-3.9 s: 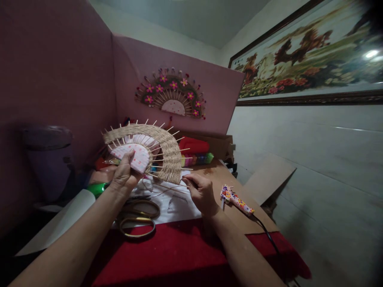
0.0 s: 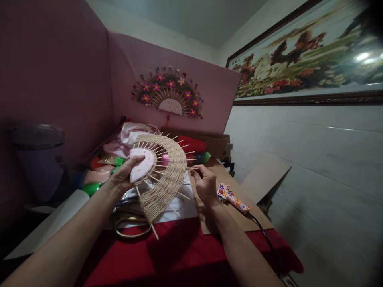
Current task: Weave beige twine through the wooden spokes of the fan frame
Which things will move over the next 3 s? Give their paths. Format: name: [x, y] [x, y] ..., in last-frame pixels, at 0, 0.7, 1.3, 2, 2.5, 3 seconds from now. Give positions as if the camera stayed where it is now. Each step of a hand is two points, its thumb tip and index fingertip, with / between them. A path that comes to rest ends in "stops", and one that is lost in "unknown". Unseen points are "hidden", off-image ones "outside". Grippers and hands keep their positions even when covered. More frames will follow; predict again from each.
woven fan frame with wooden spokes: [155, 166] [156, 171] [154, 173] [153, 176] [151, 178] [153, 179]
left hand: [145, 159]/[151, 157] [147, 163]/[152, 162] [145, 162]/[152, 160] [147, 166]/[154, 164] stops
right hand: [193, 170]/[190, 171] [193, 170]/[193, 173] [191, 170]/[190, 172] [199, 166]/[198, 168] [198, 166]/[197, 167] [196, 167]/[195, 170]

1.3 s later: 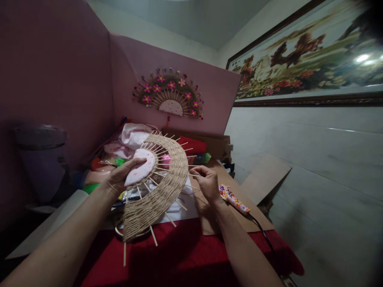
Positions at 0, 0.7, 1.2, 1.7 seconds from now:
right hand: [191, 170]/[190, 172] [199, 167]/[198, 169] [198, 167]/[197, 168] [196, 168]/[195, 171]

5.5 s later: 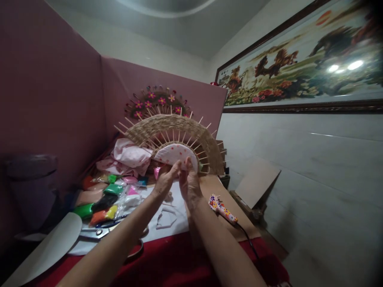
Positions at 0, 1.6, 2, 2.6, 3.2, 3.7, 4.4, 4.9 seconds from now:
woven fan frame with wooden spokes: [175, 140] [200, 148] [177, 167] [191, 166] [209, 160] [212, 160] [206, 159] [180, 166]
beige twine: hidden hidden hidden [153, 178] [158, 177] [158, 178] [152, 178] [151, 189]
right hand: [190, 156]/[186, 152] [218, 160]/[212, 159] [198, 172]/[193, 170] [207, 174]/[202, 172] [221, 172]/[216, 171] [225, 173]/[219, 171] [219, 173]/[212, 171] [191, 174]/[185, 178]

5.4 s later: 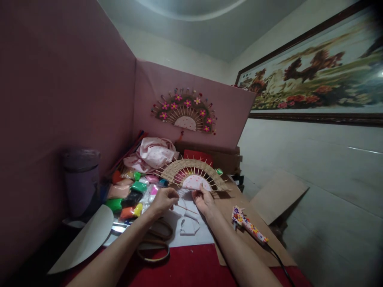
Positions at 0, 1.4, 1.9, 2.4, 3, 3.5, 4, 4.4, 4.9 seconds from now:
beige twine: [178, 199] [180, 192] [181, 194] [181, 196] [175, 189] [182, 194] stops
left hand: [178, 200]/[178, 199] [179, 196]/[181, 190] [179, 197]/[181, 198] [177, 199]/[180, 202] [166, 182]/[166, 187] [177, 196]/[179, 203] [183, 197]/[182, 200] stops
right hand: [199, 183]/[199, 184] [184, 196]/[182, 196] [184, 197]/[181, 198] [188, 202]/[181, 202] [187, 199]/[184, 199] [187, 197]/[185, 198] [185, 198]/[183, 200] [186, 199]/[183, 201] [189, 198]/[184, 199]

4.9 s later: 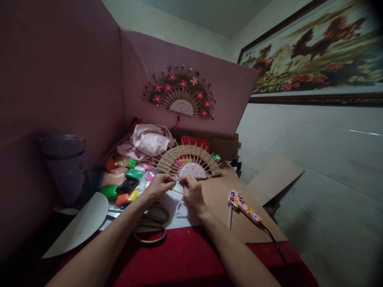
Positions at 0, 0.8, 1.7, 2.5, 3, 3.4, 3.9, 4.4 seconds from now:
woven fan frame with wooden spokes: [189, 160] [189, 160] [189, 160] [189, 160] [189, 160] [191, 158] [206, 150] [194, 169]
beige twine: [177, 181] [177, 182] [177, 183] [173, 182] [175, 185] [175, 184] [171, 181] [168, 156]
left hand: [176, 184]/[175, 185] [176, 184]/[179, 183] [175, 185]/[177, 189] [176, 173]/[175, 179] [173, 183]/[173, 189] [173, 184]/[173, 190] [170, 182]/[171, 186] [164, 166]/[167, 155]
right hand: [185, 184]/[180, 185] [179, 183]/[177, 185] [182, 185]/[180, 184] [174, 190]/[176, 196] [195, 173]/[198, 171] [193, 167]/[194, 172] [215, 162]/[212, 161] [210, 172]/[208, 169]

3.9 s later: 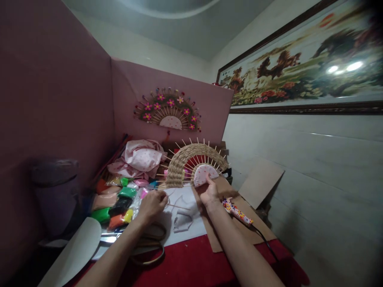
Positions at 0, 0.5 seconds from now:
woven fan frame with wooden spokes: [197, 163] [187, 181]
beige twine: [166, 195] [163, 171]
left hand: [166, 197]/[167, 201] [160, 181]/[161, 170]
right hand: [206, 173]/[203, 171] [203, 183]/[201, 180]

